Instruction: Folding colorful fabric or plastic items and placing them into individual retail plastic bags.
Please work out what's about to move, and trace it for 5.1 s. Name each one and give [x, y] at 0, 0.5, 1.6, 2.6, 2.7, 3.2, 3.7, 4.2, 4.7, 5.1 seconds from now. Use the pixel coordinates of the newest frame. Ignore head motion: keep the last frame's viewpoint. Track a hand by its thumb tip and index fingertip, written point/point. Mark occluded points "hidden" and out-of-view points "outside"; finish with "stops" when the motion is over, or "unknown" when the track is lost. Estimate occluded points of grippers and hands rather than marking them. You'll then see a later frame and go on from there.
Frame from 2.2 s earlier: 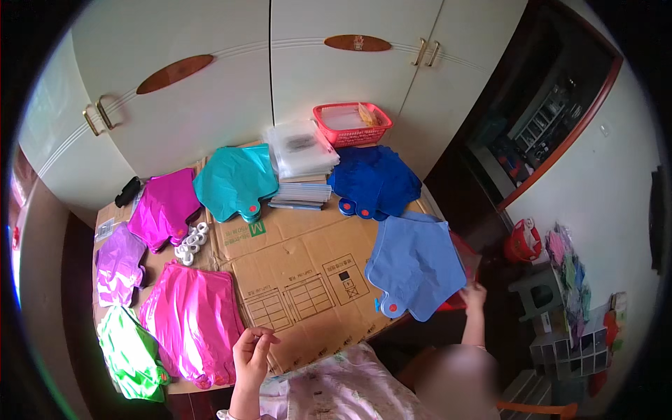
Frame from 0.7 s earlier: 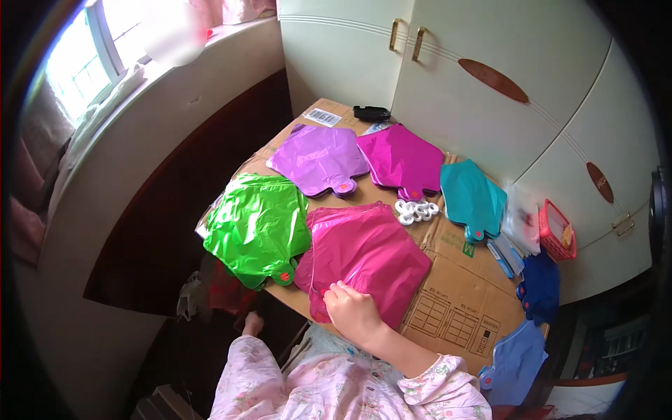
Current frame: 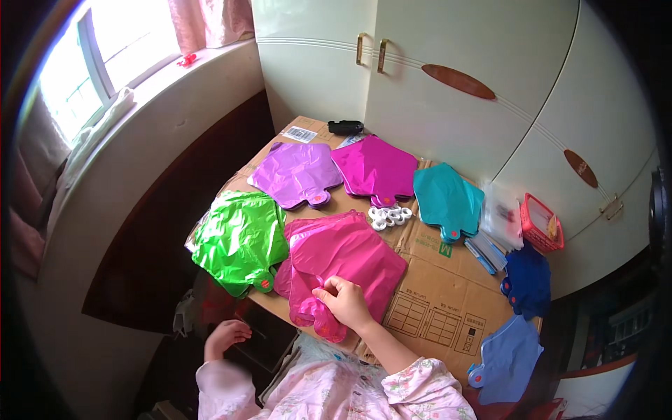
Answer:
pink star foil balloon: [344, 262] [338, 264] [393, 241] [446, 316] [446, 312] [451, 315] stops
left hand: [243, 326]/[248, 330] [273, 357]/[274, 361] [321, 314]/[310, 282] outside outside [468, 342]/[471, 335] [477, 348]/[492, 341] [484, 358]/[490, 347] [488, 374]/[492, 368] [478, 364]/[489, 345]
right hand: [314, 289]/[324, 291] [308, 290]/[318, 292] [432, 234]/[416, 229] [409, 349]/[409, 348] [408, 350]/[410, 348] [475, 351]/[485, 353] [485, 350]/[487, 356] [501, 356]/[498, 356] [502, 356]/[499, 357] [517, 362]/[514, 359]

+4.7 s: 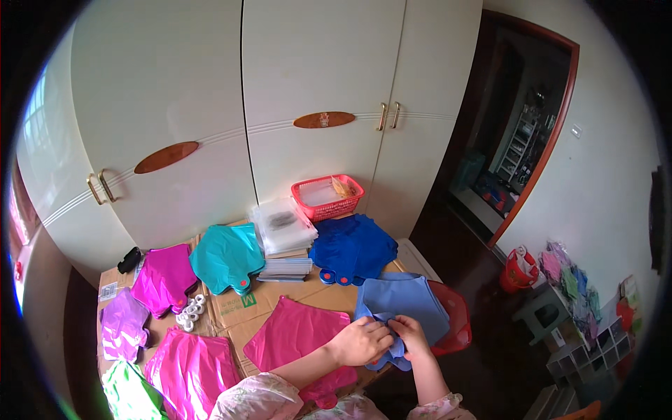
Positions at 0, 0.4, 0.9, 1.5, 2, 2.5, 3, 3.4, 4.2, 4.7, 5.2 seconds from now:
light blue star foil balloon: [402, 310] [398, 317] [496, 244] [356, 241] [354, 242] [363, 235] [414, 236] [337, 144] [218, 250] stops
dark blue star foil balloon: [354, 248] [354, 248] [354, 248] [354, 248] [321, 259] [335, 253] [405, 211] [304, 138] [187, 266] [195, 262] [190, 267]
teal star foil balloon: [227, 256] [227, 256] [227, 256] [227, 256] [227, 256] [227, 256] [227, 256] [227, 256] [227, 256] [227, 283] [225, 281]
left hand: [386, 349]/[383, 343] [375, 346]/[369, 324] [377, 347]/[373, 323] [298, 364]/[306, 326] [306, 306]/[308, 279] [328, 282]/[336, 262] [330, 279]/[337, 268] [274, 279]/[275, 261] [213, 306]/[212, 291] [217, 290]/[215, 277] [216, 288]/[209, 273]
right hand: [390, 320]/[389, 323] [409, 312]/[406, 311] [506, 222]/[506, 216] [333, 265]/[332, 263] [327, 261]/[333, 263] [341, 246]/[343, 250] [429, 187]/[430, 192] [299, 175]/[297, 175] [225, 289]/[227, 285] [221, 276]/[228, 271] [225, 273]/[227, 271]

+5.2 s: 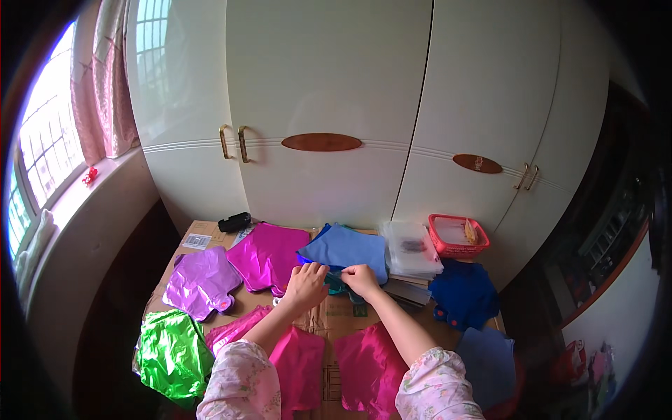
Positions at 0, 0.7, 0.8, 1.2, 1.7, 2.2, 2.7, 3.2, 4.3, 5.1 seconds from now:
light blue star foil balloon: [346, 250] [356, 239] [361, 218] [395, 165] [276, 252] [277, 252] [278, 251] [304, 236] [207, 275] [208, 273]
dark blue star foil balloon: [306, 255] [324, 236] [316, 237] [282, 243] [236, 251] [236, 260] [241, 247] hidden [175, 288] [176, 271]
teal star foil balloon: [336, 281] [336, 256] [355, 220] [394, 199] [315, 244] [259, 275] [263, 268] hidden hidden hidden
magenta star foil balloon: [269, 255] [269, 255] [269, 255] [269, 255] [269, 255] [269, 255] [252, 269] [275, 248] [171, 298] [184, 297]
light purple star foil balloon: [203, 281] [203, 281] [203, 281] [203, 281] [203, 281] [203, 281] [203, 281] [203, 281] hidden [208, 311]
left hand: [327, 286]/[326, 269] [334, 292]/[334, 279] [337, 293]/[341, 278] [339, 296]/[341, 278] [250, 295]/[248, 287] [251, 293]/[251, 285] [260, 285]/[257, 280] [270, 281]/[262, 267] [199, 317]/[189, 296] [199, 319]/[198, 307]
right hand: [341, 274]/[341, 273] [353, 254]/[355, 253] [379, 237]/[380, 240] [398, 185]/[393, 176] [259, 281]/[261, 281] [265, 283]/[269, 281] [264, 279]/[271, 275] [289, 247]/[291, 245] [216, 316]/[218, 314] [210, 306]/[212, 300]

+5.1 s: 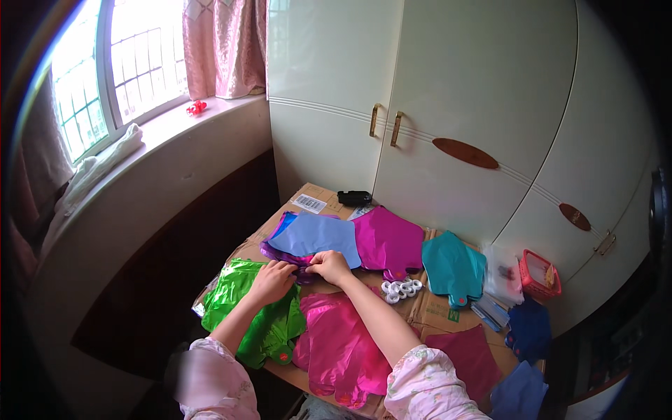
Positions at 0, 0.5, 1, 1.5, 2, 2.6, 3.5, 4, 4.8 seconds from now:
light blue star foil balloon: [317, 237] [320, 234] [342, 207] [383, 157] [257, 303] [254, 302] [258, 297] [338, 303] [470, 380]
dark blue star foil balloon: [284, 225] [286, 224] [319, 202] [380, 164] [211, 325] [208, 300] [211, 293] [290, 323] [437, 348]
magenta star foil balloon: [281, 253] hidden hidden hidden hidden [234, 366] [212, 361] [521, 294] [528, 338]
light purple star foil balloon: [299, 273] [301, 261] [327, 207] [350, 188] hidden hidden hidden [288, 249] hidden
green star foil balloon: [257, 315] [257, 315] [257, 315] [257, 315] [257, 315] [249, 360] [242, 350] [344, 237] [472, 404]
left hand: [294, 279]/[296, 267] [299, 269]/[280, 249] [306, 276]/[286, 244] [290, 273]/[275, 249] [235, 360]/[226, 347] [235, 358]/[228, 348] [234, 339]/[219, 328] [233, 331]/[209, 312] [423, 386]/[424, 375]
right hand: [307, 269]/[311, 264] [311, 266]/[313, 262] [351, 222]/[352, 225] [343, 190]/[345, 187] [256, 352]/[260, 350] [256, 343]/[257, 338] [256, 338]/[258, 333] [375, 248]/[373, 238] [432, 412]/[434, 404]

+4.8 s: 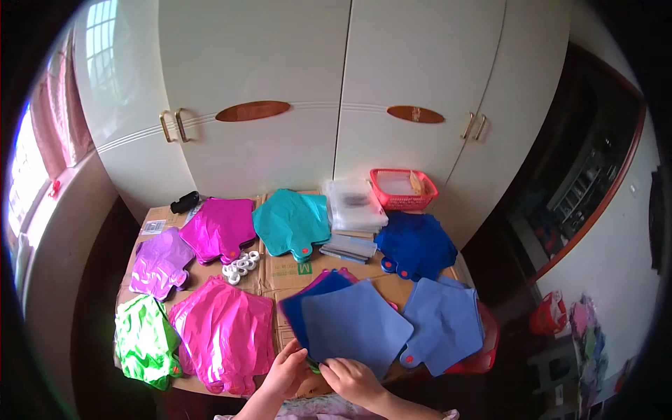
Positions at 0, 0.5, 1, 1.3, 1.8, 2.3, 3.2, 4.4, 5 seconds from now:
pink star foil balloon: [344, 274] [344, 274] [344, 274] [344, 274] [374, 360] hidden hidden hidden hidden
light blue star foil balloon: [355, 325] [324, 331] [330, 332] [327, 328] [326, 325] [330, 326] [328, 336] [326, 353] [329, 352]
dark blue star foil balloon: [296, 310] [269, 318] [283, 319] [316, 278] hidden hidden hidden hidden hidden
left hand: [304, 351]/[306, 339] [289, 354]/[293, 342] [292, 346]/[299, 346] [300, 340]/[296, 323] [300, 336]/[299, 321] [301, 389]/[302, 376] [324, 398]/[338, 395] [341, 398]/[353, 400] [333, 389]/[345, 390]
right hand: [330, 374]/[325, 365] [349, 365]/[358, 336] [353, 354]/[352, 333] [347, 351]/[346, 329] [364, 321]/[373, 296] [349, 307]/[362, 282] [338, 297]/[349, 285] [306, 290]/[319, 295] [320, 294]/[326, 296]

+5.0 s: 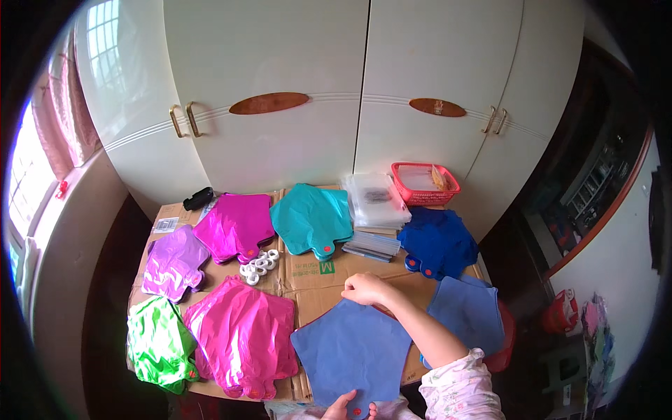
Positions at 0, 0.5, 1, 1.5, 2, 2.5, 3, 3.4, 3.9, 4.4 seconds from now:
light blue star foil balloon: [352, 353] [352, 348] [351, 352] [348, 344] [346, 318] [346, 314] [347, 314] [350, 314] [353, 317] [357, 317]
left hand: [355, 390]/[366, 390] [355, 386]/[364, 395] [362, 397]/[370, 402] [361, 395]/[369, 398] [356, 369]/[367, 372] [361, 367]/[369, 371] [360, 366]/[371, 368] [319, 325]/[317, 324] [319, 312]/[304, 316] [335, 317]/[322, 319]
right hand: [343, 293]/[349, 294] [350, 292]/[350, 294] [345, 293]/[349, 297] [343, 285]/[346, 285] [342, 261]/[344, 261] [338, 307]/[339, 301] [340, 312]/[339, 293] [335, 318]/[330, 291] stops

